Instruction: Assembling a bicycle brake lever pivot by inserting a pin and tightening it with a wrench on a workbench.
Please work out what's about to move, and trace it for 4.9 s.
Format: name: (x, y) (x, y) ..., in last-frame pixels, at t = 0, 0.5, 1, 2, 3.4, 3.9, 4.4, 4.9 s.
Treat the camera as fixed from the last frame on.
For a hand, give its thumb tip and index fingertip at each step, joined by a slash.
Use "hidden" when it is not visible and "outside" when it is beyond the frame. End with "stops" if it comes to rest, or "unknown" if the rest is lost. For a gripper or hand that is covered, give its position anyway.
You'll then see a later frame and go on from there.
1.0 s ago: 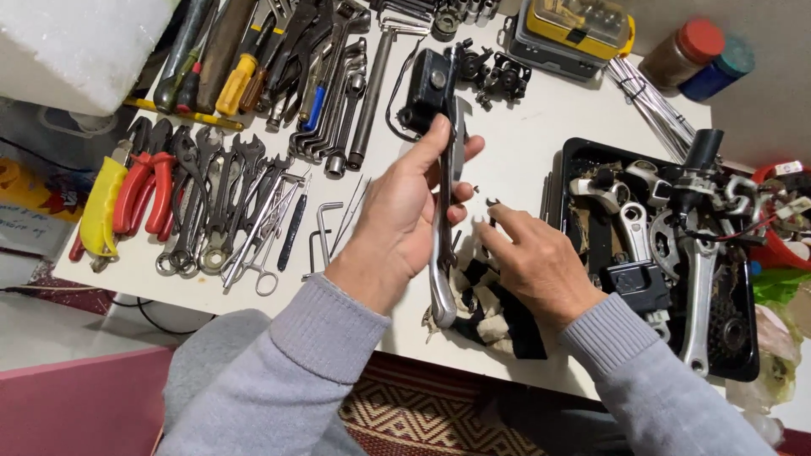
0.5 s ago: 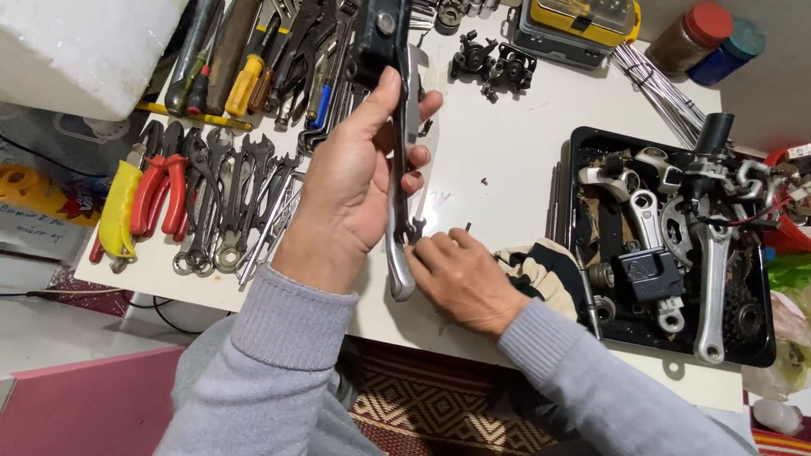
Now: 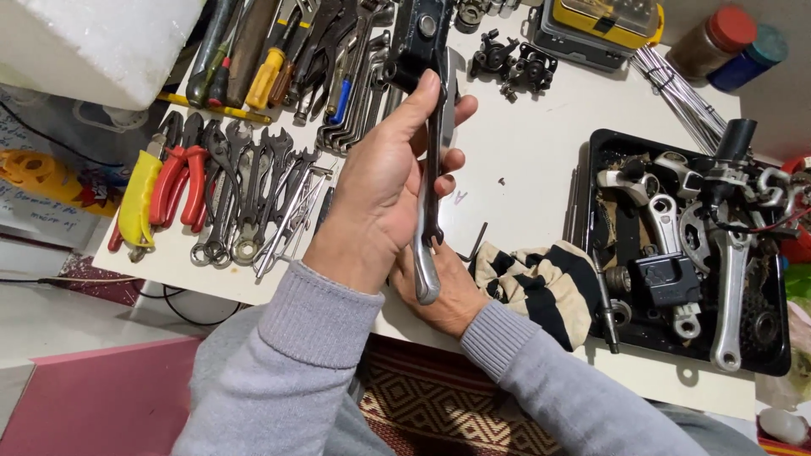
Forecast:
brake lever assembly with black body and silver lever: (433, 114) (443, 123) (459, 121) (427, 118) (548, 164) (614, 190) (588, 199) (576, 191)
black and cream striped cloth: (539, 289) (539, 289) (539, 289) (539, 289) (603, 252) (642, 282) (623, 243) (611, 261)
small open-ended wrench: (432, 190) (442, 191) (461, 195) hidden (419, 238) stops
left hand: (424, 81)/(454, 92) (432, 90)/(461, 97) (458, 107)/(472, 109) (401, 81)/(438, 89) (528, 145)/(569, 165) (600, 192)/(591, 242) (587, 187)/(583, 222) (566, 173)/(573, 211)
right hand: (398, 261)/(393, 249) (433, 222)/(425, 248) (463, 214)/(462, 227) (428, 250)/(432, 269) (635, 258)/(631, 216) (647, 228)/(588, 240) (598, 229)/(609, 230) (632, 225)/(625, 215)

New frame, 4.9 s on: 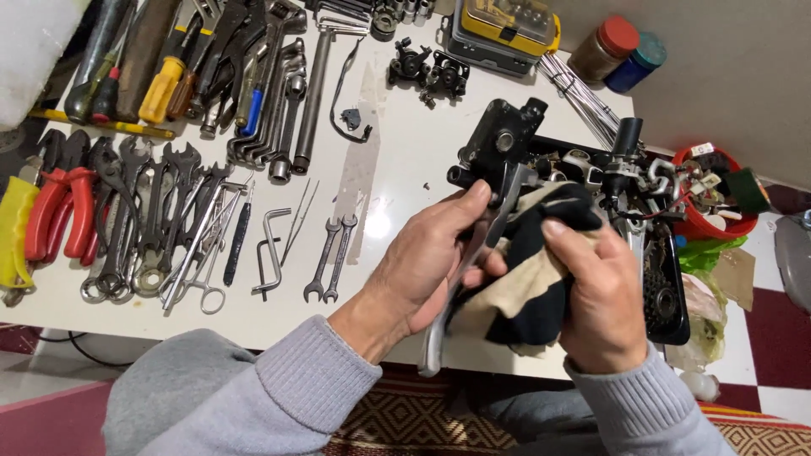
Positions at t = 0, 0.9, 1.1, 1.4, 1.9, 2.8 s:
brake lever assembly with black body and silver lever: (498, 196) (509, 201) (517, 207) (516, 211) (531, 221) (442, 180)
black and cream striped cloth: (530, 269) (530, 245) (542, 268) (576, 273) (623, 293) (542, 290)
left hand: (486, 180)/(497, 216) (499, 226)/(499, 172) (503, 228)/(506, 175) (495, 230)/(507, 192) (536, 231)/(531, 201) (424, 128)/(449, 150)
right hand: (551, 226)/(545, 216) (520, 227)/(544, 214) (545, 201)/(548, 206) (571, 202)/(569, 211) (536, 227)/(549, 219) (520, 253)/(525, 223)

